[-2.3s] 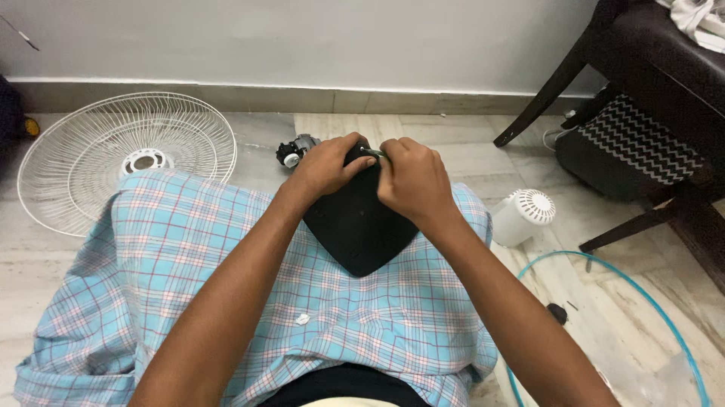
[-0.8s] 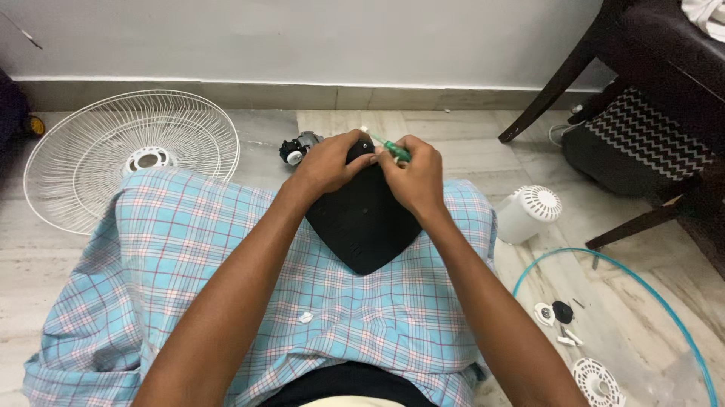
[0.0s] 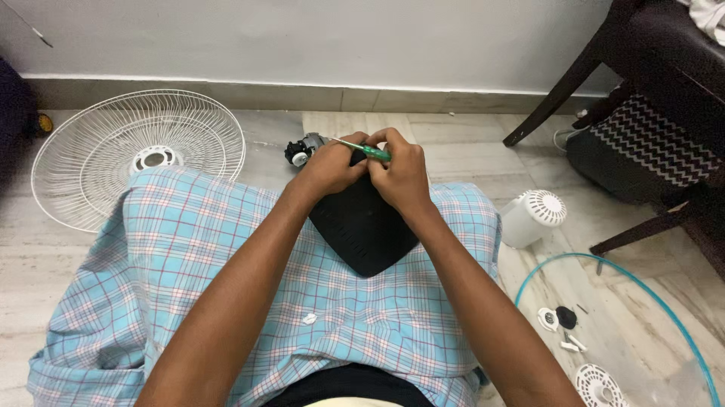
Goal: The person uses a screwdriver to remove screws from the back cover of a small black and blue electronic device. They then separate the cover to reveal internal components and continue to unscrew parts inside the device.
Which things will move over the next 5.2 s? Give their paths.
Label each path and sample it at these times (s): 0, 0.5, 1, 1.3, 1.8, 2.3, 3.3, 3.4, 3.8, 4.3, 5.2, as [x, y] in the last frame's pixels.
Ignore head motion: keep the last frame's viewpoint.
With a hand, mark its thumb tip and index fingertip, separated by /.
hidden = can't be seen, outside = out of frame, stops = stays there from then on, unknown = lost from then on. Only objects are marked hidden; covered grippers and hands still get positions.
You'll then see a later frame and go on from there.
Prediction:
green-handled screwdriver: [369, 150] [369, 152] [371, 156] [388, 155] [412, 154] [452, 165] [565, 317] [562, 317] [562, 314] [542, 260] [385, 158]
black vented base cover: [365, 218] [365, 219] [365, 219] [365, 218] [346, 213] [346, 213] [346, 213] [346, 213] [346, 213] [346, 213] [333, 207]
small metal screw: hidden hidden hidden hidden [393, 155] [436, 168] hidden hidden hidden hidden hidden
left hand: [365, 164]/[368, 147] [366, 165]/[368, 148] [368, 166]/[368, 149] [374, 165]/[369, 148] [388, 156]/[389, 153] [436, 169]/[436, 165] [520, 307]/[516, 302] [516, 303]/[515, 306] [516, 305]/[517, 297] [508, 261]/[516, 243] [290, 174]/[270, 174]
right hand: [374, 155]/[373, 146] [372, 153]/[378, 152] [372, 157]/[373, 148] [377, 153]/[379, 150] [397, 156]/[395, 162] [446, 169]/[438, 173] [551, 313]/[551, 321] [549, 313]/[549, 320] [550, 312]/[548, 314] [550, 260]/[528, 268] [362, 172]/[375, 169]

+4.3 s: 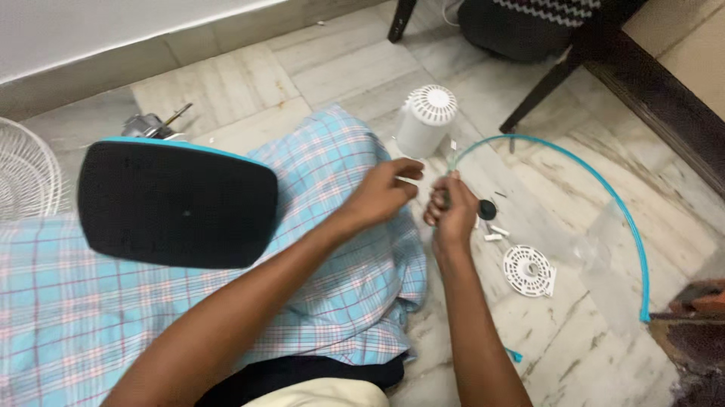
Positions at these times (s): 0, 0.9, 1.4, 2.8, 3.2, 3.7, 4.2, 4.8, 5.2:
green-handled screwdriver: [450, 175] [204, 122] [234, 115] [302, 137] [270, 111] [278, 132] [282, 133] [339, 69] [370, 30]
black vented base cover: [179, 205] [171, 204] [187, 192] [192, 193] [174, 179] [170, 184] [160, 177] [201, 61] [285, 32]
teal fan base housing: [181, 145] hidden hidden hidden [154, 111] [163, 115] [185, 152] [211, 194] [211, 194]
left hand: [413, 189]/[420, 165] [87, 184]/[62, 191] [108, 157]/[88, 168] [83, 166]/[95, 188] [67, 172]/[87, 193] [60, 172]/[80, 198] [46, 163]/[64, 173] [104, 37]/[100, 29] [236, 10]/[220, 3]
right hand: [457, 173]/[438, 188] [186, 148]/[194, 141] [214, 138]/[231, 137] [269, 154]/[294, 162] [242, 126]/[265, 139] [243, 144]/[268, 157] [244, 141]/[266, 155] [302, 72]/[323, 88] [345, 45]/[356, 50]

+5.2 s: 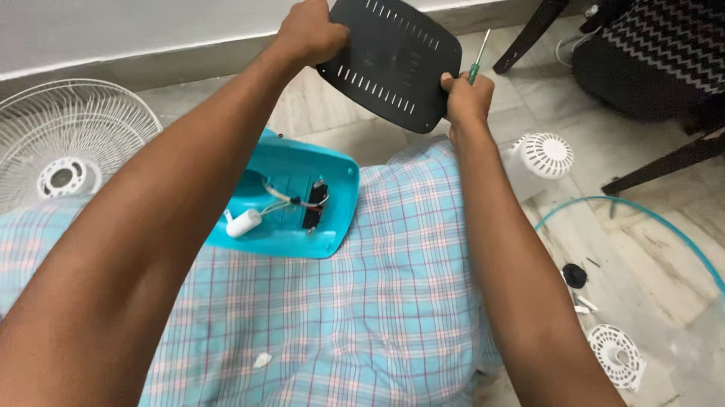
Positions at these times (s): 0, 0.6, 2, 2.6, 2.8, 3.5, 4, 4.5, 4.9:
green-handled screwdriver: [476, 66] [451, 90] [452, 77] [411, 80] [366, 125] [325, 214] [321, 224] [311, 235] [311, 231]
black vented base cover: [389, 60] [391, 95] [374, 115] stops
teal fan base housing: [283, 201] [283, 201] [283, 201] [283, 201] [283, 201] [248, 202] [239, 200] [239, 197] [242, 195]
left hand: [340, 31]/[325, 22] [366, 78]/[354, 76] [366, 65]/[352, 66] [249, 105]/[244, 82] [264, 198]/[249, 169] [294, 234]/[268, 199] [275, 237]/[261, 197] [276, 237]/[266, 202] [280, 238]/[269, 200]
right hand: [443, 78]/[455, 85] [436, 86]/[439, 103] [454, 83]/[442, 102] [411, 93]/[401, 95] [365, 141]/[360, 136] [308, 213]/[308, 198] [305, 220]/[313, 215] [294, 230]/[298, 225] [297, 227]/[301, 222]

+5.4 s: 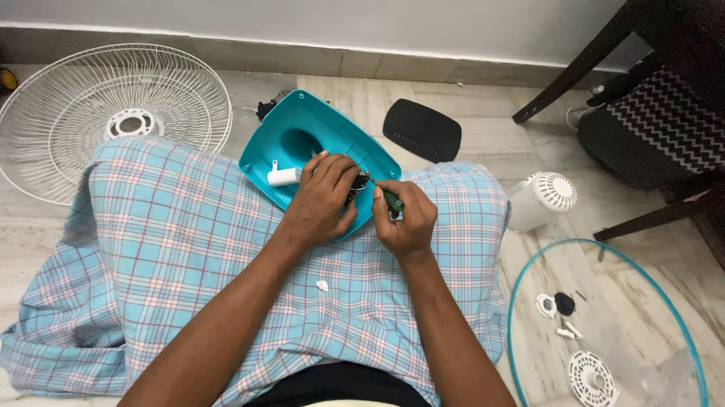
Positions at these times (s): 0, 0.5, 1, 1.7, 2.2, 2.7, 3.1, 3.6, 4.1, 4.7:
green-handled screwdriver: [387, 196] [393, 194] [395, 198] [400, 192] [398, 195] [396, 202] [405, 203] [401, 202] [406, 200] [403, 196]
teal fan base housing: [317, 164] [322, 167] [327, 168] stops
left hand: [351, 204]/[356, 170] [356, 205]/[361, 171] [360, 206]/[367, 174] [374, 203]/[370, 184] [372, 197]/[369, 178] stops
right hand: [377, 188]/[380, 185] [383, 187]/[386, 184] [387, 189]/[391, 191] [389, 178]/[393, 201] [386, 185]/[386, 200] [378, 189]/[385, 181] [393, 191]/[395, 190] [387, 189]/[387, 189] [391, 177]/[383, 186] [389, 184]/[385, 196]

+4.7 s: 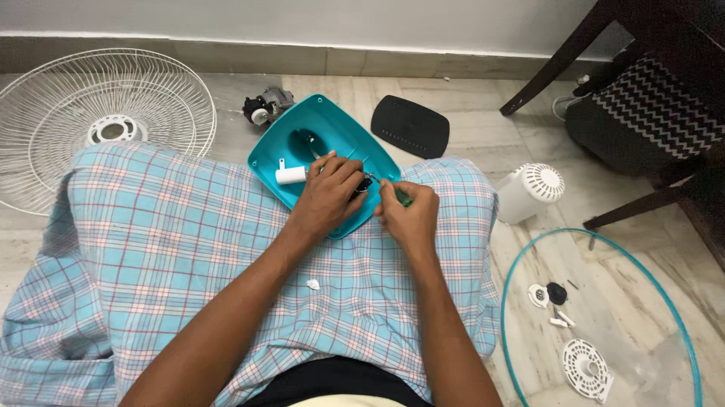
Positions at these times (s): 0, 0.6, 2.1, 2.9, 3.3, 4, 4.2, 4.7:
green-handled screwdriver: [397, 193] [393, 196] [387, 185] [382, 182] [386, 188] [393, 192] [391, 193] [378, 180]
right hand: [382, 182]/[378, 194] [381, 188]/[381, 189] [382, 182]/[392, 203] [390, 173]/[387, 206] [382, 190]/[391, 196] [386, 191]/[388, 191] [386, 193]/[387, 191] [385, 175]/[397, 190]

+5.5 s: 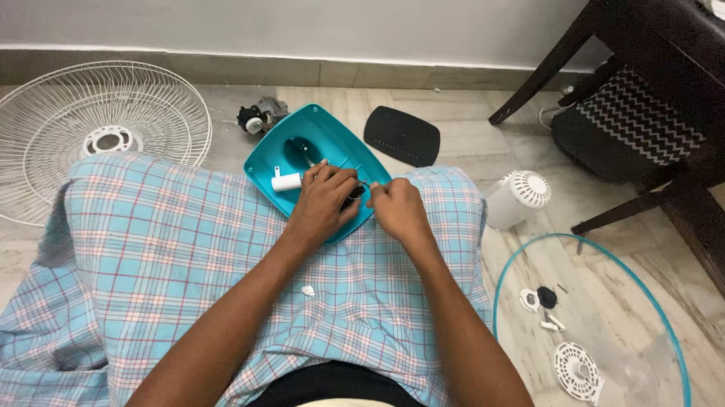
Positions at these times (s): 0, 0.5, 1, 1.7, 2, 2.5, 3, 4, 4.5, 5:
green-handled screwdriver: [370, 188] [371, 188] [375, 190] [378, 195] [386, 197] [380, 197] [369, 190] [359, 187] [370, 197] [366, 213]
teal fan base housing: [317, 172] [318, 172] [317, 173] [316, 173] [311, 173] [310, 173] [310, 172] [308, 173] [302, 174] [300, 173]
left hand: [358, 203]/[356, 187] [357, 203]/[358, 185] [357, 203]/[357, 185] [356, 204]/[355, 187] [355, 201]/[351, 181] [356, 200]/[350, 178] [355, 200]/[351, 180] [356, 199]/[350, 179] [352, 197]/[344, 175] [353, 193]/[340, 172]
right hand: [374, 186]/[373, 206] [378, 203]/[382, 205] [380, 186]/[385, 210] [374, 197]/[376, 196] [377, 190]/[378, 199] [371, 191]/[375, 194] [375, 186]/[367, 193] [363, 190]/[371, 206] [361, 191]/[359, 205] [357, 193]/[352, 203]

